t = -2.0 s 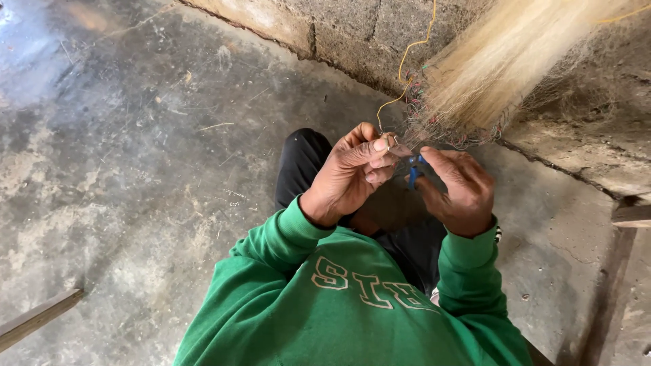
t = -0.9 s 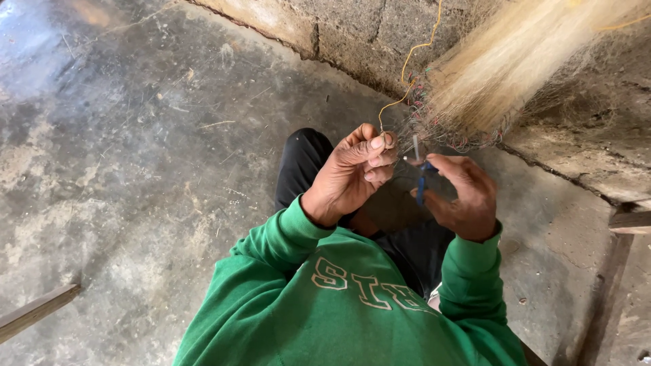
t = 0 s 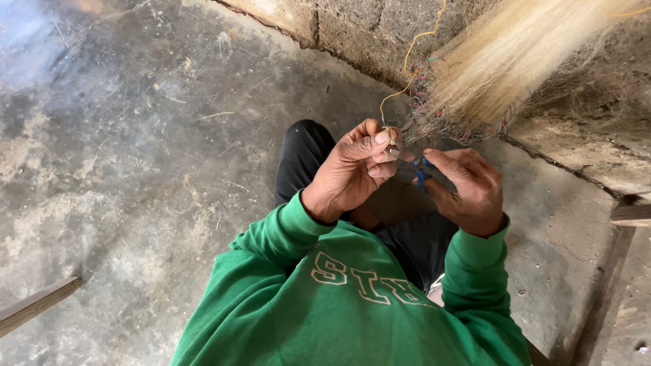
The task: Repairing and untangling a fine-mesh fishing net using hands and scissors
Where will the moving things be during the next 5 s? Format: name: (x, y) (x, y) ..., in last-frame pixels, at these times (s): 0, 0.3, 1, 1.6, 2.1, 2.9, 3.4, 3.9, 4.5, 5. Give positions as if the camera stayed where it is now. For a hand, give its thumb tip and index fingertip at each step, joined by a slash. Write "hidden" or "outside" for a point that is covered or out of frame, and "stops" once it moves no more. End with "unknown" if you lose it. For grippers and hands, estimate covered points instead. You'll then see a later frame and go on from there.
blue-handled scissors: (415, 165) (415, 162) (421, 210) (374, 186) (377, 186) (365, 192) stops
fine-mesh fishing net: (483, 73) (482, 73) (484, 71) (506, 77) (498, 84) (497, 90) (497, 95) (498, 95) (500, 95) (492, 98)
left hand: (387, 138)/(377, 135) (389, 136)/(376, 138) (373, 124)/(365, 125) (360, 121)/(371, 104) (375, 149)/(377, 114) (396, 149)/(387, 134) (401, 150)/(387, 138) (420, 166)/(409, 138) (422, 152)/(406, 145) (433, 161)/(418, 154)
right hand: (426, 171)/(426, 151) (424, 168)/(428, 151) (417, 212)/(421, 191) (374, 198)/(373, 194) (371, 202)/(374, 198) (451, 178)/(446, 181) (428, 176)/(444, 168) (425, 175)/(441, 166) (447, 185)/(451, 181) (454, 179)/(455, 175)

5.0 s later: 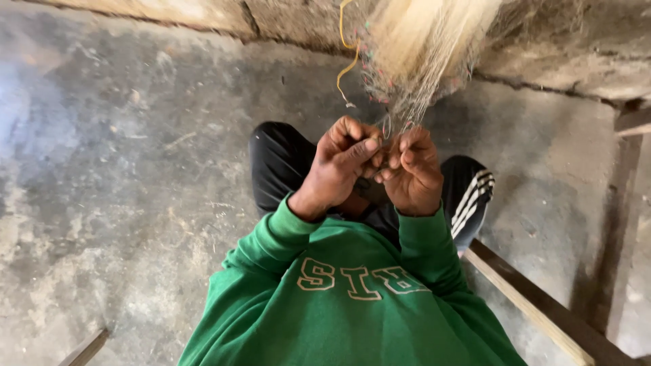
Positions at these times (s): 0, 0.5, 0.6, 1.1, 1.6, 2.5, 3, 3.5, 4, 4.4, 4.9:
fine-mesh fishing net: (420, 56) (419, 57) (419, 56) (426, 51) (427, 46) (430, 55) (425, 52) (421, 54) (417, 56) (420, 53) (422, 42)
left hand: (375, 143)/(358, 139) (403, 153)/(384, 134) (404, 150)/(387, 135) (415, 149)/(403, 133) (421, 141)/(407, 125) (439, 158)/(432, 141) (426, 153)/(419, 137) (410, 119)/(404, 111) (417, 161)/(409, 135) (410, 157)/(410, 135) (436, 146)/(427, 120)
right hand: (407, 155)/(407, 149) (416, 151)/(417, 148) (420, 151)/(419, 149) (443, 149)/(439, 148) (466, 154)/(466, 154) (467, 155)/(465, 155) (467, 150)/(464, 152) (468, 152)/(465, 152) (465, 153)/(462, 152) (465, 154)/(462, 156) (457, 157)/(457, 158)

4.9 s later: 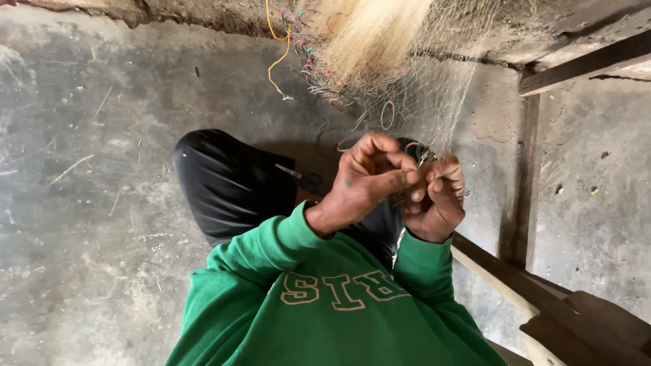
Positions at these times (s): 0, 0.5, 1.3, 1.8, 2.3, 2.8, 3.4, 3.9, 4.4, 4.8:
fine-mesh fishing net: (384, 59) (388, 57) (387, 62) (387, 67) (387, 69) (386, 70) (389, 45) (399, 18) (401, 24) (397, 31)
left hand: (418, 180)/(404, 152) (417, 178)/(400, 161) (395, 174)/(372, 161) (383, 167)/(364, 158) (396, 190)/(382, 171) (390, 182)/(375, 169) (377, 187)/(374, 191) (369, 98)/(363, 71) (284, 122)/(366, 89) (281, 97)/(361, 91)
right hand: (434, 182)/(432, 179) (435, 180)/(433, 177) (426, 183)/(424, 182) (425, 184)/(422, 183) (426, 183)/(424, 182) (430, 178)/(426, 180) (439, 200)/(435, 196) (433, 198)/(429, 196) (408, 187)/(403, 186) (413, 185)/(409, 183)

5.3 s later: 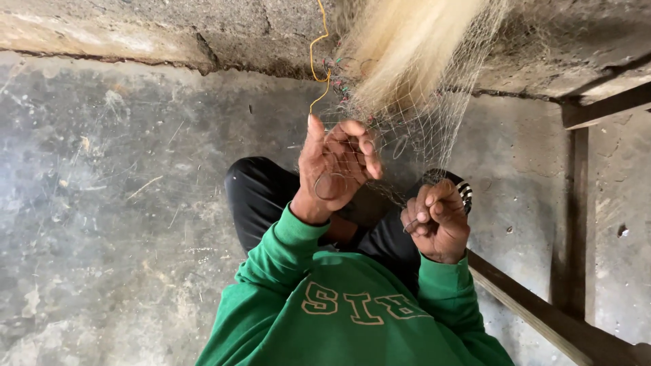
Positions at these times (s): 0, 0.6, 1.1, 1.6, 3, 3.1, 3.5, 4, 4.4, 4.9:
fine-mesh fishing net: (411, 74) (407, 82) (404, 87) (397, 82) (395, 86) (394, 85) (392, 78) (390, 71) (387, 70) (379, 69)
left hand: (308, 120)/(359, 130) (300, 131)/(353, 146) (286, 137)/(350, 150) (292, 153)/(357, 158) (284, 154)/(350, 157) (279, 151)/(345, 154) (282, 138)/(342, 147) (278, 139)/(339, 144) (272, 135)/(334, 140) (260, 150)/(328, 145)
right hand: (436, 206)/(432, 205) (438, 205)/(433, 203) (434, 203)/(430, 202) (413, 171)/(423, 155) (391, 182)/(389, 184) (381, 179)/(379, 180) (332, 198)/(340, 206) (338, 205)/(345, 206) (342, 209)/(348, 207) (347, 207)/(338, 196)

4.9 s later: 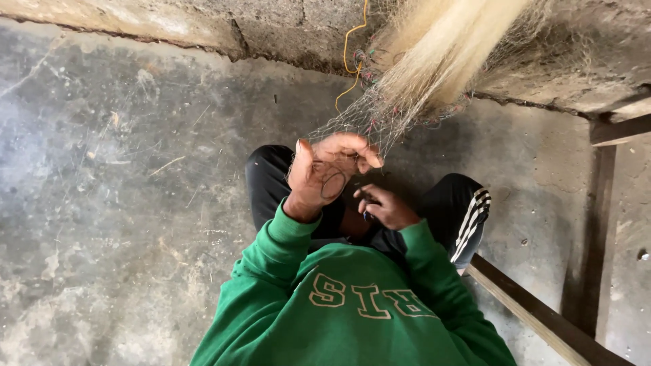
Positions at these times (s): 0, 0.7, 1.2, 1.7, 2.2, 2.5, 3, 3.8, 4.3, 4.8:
blue-handled scissors: (366, 213) (409, 199) (408, 201) (409, 195) (407, 191) (413, 188) (413, 186) (413, 185) (410, 183) (401, 172)
left hand: (296, 141)/(364, 142) (299, 139)/(371, 142) (301, 136)/(372, 141) (303, 136)/(375, 142) (302, 134)/(375, 142) (301, 134)/(374, 141) (303, 134)/(377, 143) (302, 135)/(376, 142) (306, 134)/(378, 142) (302, 128)/(374, 139)
right hand: (366, 206)/(358, 195) (409, 193)/(404, 190) (399, 193)/(399, 190) (399, 186)/(396, 183) (397, 184)/(390, 180) (405, 183)/(400, 178) (404, 181)/(401, 176) (404, 178)/(401, 175) (402, 178)/(396, 175) (403, 173)/(391, 169)

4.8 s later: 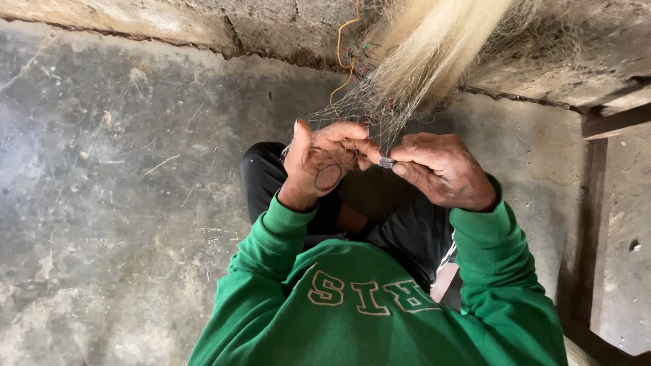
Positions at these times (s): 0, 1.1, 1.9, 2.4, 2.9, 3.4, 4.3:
blue-handled scissors: (392, 166) (385, 166) (385, 164) (415, 175) (370, 181) (420, 186) (415, 197)
left hand: (294, 123)/(365, 133) (290, 118)/(358, 130) (293, 120)/(359, 132) (288, 115)/(350, 128) (290, 109)/(347, 118) (286, 107)/(339, 115) (355, 135)/(361, 114)
right hand: (393, 166)/(382, 163) (385, 168)/(387, 166) (381, 165)/(379, 164) (415, 152)/(406, 156) (391, 154)/(385, 158) (458, 166)/(448, 169) (446, 177)/(433, 182)

